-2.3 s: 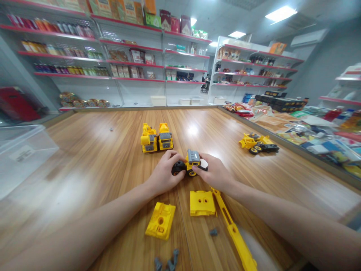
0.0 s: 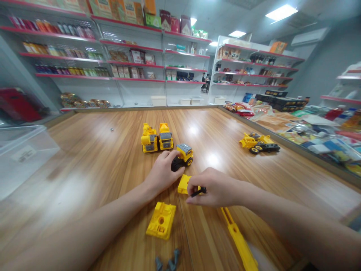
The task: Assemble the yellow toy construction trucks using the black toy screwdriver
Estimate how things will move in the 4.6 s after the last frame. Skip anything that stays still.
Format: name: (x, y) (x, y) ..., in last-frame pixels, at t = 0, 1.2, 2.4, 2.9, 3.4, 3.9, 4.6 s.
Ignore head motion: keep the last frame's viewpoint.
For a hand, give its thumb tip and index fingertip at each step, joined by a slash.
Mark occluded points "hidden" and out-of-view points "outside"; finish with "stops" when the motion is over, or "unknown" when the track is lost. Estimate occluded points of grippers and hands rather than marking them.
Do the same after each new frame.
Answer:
black toy truck chassis with wheels: (179, 163) (182, 156) (188, 161) (187, 160) (187, 162) (182, 157) (185, 158)
yellow truck cab with grey roof: (184, 153) (180, 143) (189, 146) (188, 146) (190, 147) (183, 143) (183, 144)
black toy screwdriver: (199, 192) (206, 165) (204, 167) (202, 170) (201, 169) (201, 164) (195, 167)
left hand: (183, 167)/(182, 156) (179, 155)/(177, 150) (182, 156)/(190, 157) (181, 156)/(189, 157) (183, 158)/(191, 159) (176, 154)/(183, 152) (179, 155)/(183, 154)
right hand: (190, 202)/(191, 197) (192, 170)/(195, 167) (195, 166)/(192, 166) (195, 169)/(193, 169) (197, 168)/(192, 166) (198, 164)/(191, 153) (195, 170)/(188, 164)

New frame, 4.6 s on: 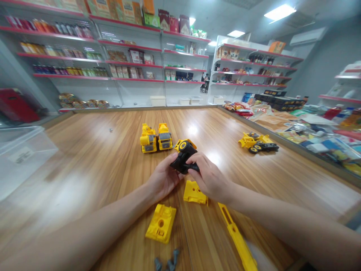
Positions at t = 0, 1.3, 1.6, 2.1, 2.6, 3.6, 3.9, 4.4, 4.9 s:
black toy truck chassis with wheels: (184, 158) (186, 161) (181, 155) (183, 155) (183, 157) (188, 160) (194, 161) (205, 148) (209, 146)
black toy screwdriver: (194, 167) hidden (187, 167) (193, 165) (204, 163) hidden hidden hidden hidden
left hand: (178, 155)/(182, 154) (188, 168)/(181, 156) (178, 158)/(174, 151) (176, 153)/(180, 153) (176, 153)/(184, 154) (191, 168)/(186, 154) (192, 173)/(192, 154) (176, 158)/(176, 143) (183, 156)/(183, 147)
right hand: (194, 170)/(187, 164) (187, 171)/(189, 162) (190, 169)/(193, 163) (191, 166)/(197, 161) (194, 161)/(198, 159) (192, 166)/(193, 160) (192, 170)/(190, 162) (203, 155)/(198, 151) (205, 152)/(203, 149)

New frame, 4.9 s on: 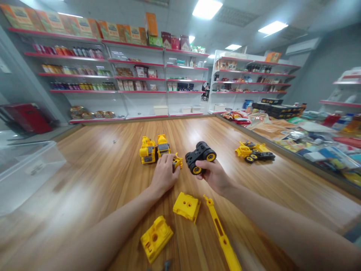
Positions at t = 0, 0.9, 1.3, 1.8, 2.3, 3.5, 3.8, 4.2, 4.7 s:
black toy truck chassis with wheels: (200, 157) (192, 167) (192, 168) (193, 174) (192, 174) (183, 175) (181, 170) stops
yellow truck cab with grey roof: (177, 161) (169, 164) (173, 166) (178, 170) (177, 168) (174, 167) (170, 164) (172, 161) (172, 160)
left hand: (179, 166)/(180, 158) (176, 170)/(174, 158) (178, 175)/(175, 164) (179, 180)/(183, 164) (180, 178)/(176, 158) (186, 183)/(178, 156) (182, 175)/(173, 153) (169, 157)/(179, 154) (174, 161)/(179, 157)
right hand: (197, 164)/(196, 160) (188, 176)/(188, 166) (187, 177)/(188, 165) (187, 182)/(188, 169) (186, 182)/(190, 169) unknown

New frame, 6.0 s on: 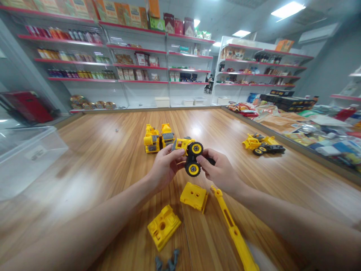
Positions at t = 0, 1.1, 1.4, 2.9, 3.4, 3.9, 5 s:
black toy truck chassis with wheels: (193, 159) (190, 161) (187, 159) (183, 160) (182, 160) (181, 159) (179, 161)
black toy screwdriver: (209, 160) (205, 161) (201, 160) (198, 159) (195, 161) (194, 161) (190, 165)
left hand: (185, 150)/(186, 147) (186, 152)/(186, 147) (182, 150)/(183, 148) (179, 152)/(182, 149) (178, 151)/(182, 150) (177, 150)/(183, 151) (176, 151)/(184, 153)
right hand: (198, 156)/(196, 159) (200, 159)/(201, 156) (199, 156)/(200, 158) (198, 159)/(198, 159) (198, 156)/(198, 169) (198, 157)/(198, 166) (194, 164)/(197, 179)

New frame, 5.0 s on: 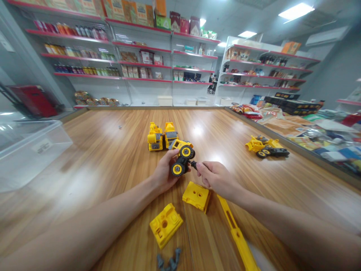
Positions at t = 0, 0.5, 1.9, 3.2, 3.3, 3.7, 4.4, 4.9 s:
black toy truck chassis with wheels: (182, 160) (182, 162) (182, 161) (194, 162) (193, 162) (191, 161) (188, 168) hidden
yellow truck cab with grey roof: (179, 145) (178, 146) (179, 145) (183, 148) (184, 147) (183, 150) (191, 152) (190, 152)
black toy screwdriver: (193, 165) (193, 166) (194, 165) (198, 185) (199, 184) (205, 170) (209, 164) (206, 167)
yellow plate with two small holes: (196, 196) (196, 196) (196, 196) (196, 194) (196, 192) (198, 174) (200, 168) (192, 175)
left hand: (179, 150)/(187, 152) (179, 151)/(188, 152) (179, 150)/(190, 151) (189, 158)/(190, 149) (189, 158)/(188, 148) (190, 159)/(184, 148) (194, 165)/(191, 150) (192, 167)/(193, 149)
right hand: (197, 163)/(199, 179) (196, 164)/(200, 181) (197, 161)/(200, 177) (191, 208)/(190, 184) (192, 204)/(191, 182) (192, 181)/(194, 163) (194, 170)/(200, 157) (193, 168)/(193, 167)

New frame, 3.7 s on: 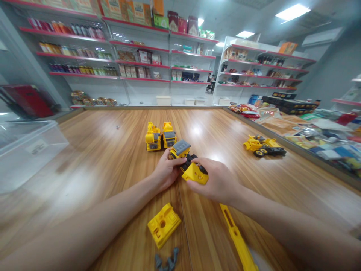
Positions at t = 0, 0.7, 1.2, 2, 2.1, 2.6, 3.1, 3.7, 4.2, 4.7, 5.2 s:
black toy truck chassis with wheels: (188, 160) (186, 168) hidden hidden hidden hidden (180, 169) (183, 160) (182, 165) (184, 171) (181, 170)
yellow truck cab with grey roof: (180, 150) (189, 152) (187, 152) (185, 149) (186, 150) (186, 151) (181, 147) (184, 147) stops
black toy screwdriver: (202, 169) (207, 163) (204, 167) (202, 169) (203, 169) (202, 169) (206, 168) (210, 165) (210, 161) (207, 166) (206, 168)
yellow plate with two small holes: (196, 174) (198, 168) (190, 175) (186, 170) (187, 171) (186, 173) (188, 166) (192, 164) (193, 161) (192, 168) (190, 164)
left hand: (188, 159)/(182, 148) (192, 164)/(189, 150) (190, 167)/(191, 149) (189, 160)/(189, 149) (189, 161)/(189, 150) (190, 163)/(190, 150) (186, 155)/(184, 147) (185, 153)/(182, 146) (185, 156)/(182, 146) (191, 163)/(187, 146) (188, 160)/(186, 147)
right hand: (190, 181)/(191, 163) (192, 170)/(198, 157) (191, 168)/(191, 167) (186, 183)/(189, 163) (186, 183)/(189, 164) (186, 183)/(190, 164) (191, 172)/(196, 155) (199, 167)/(196, 162) (198, 160)/(199, 163) (195, 163)/(199, 163) (193, 168)/(193, 159)

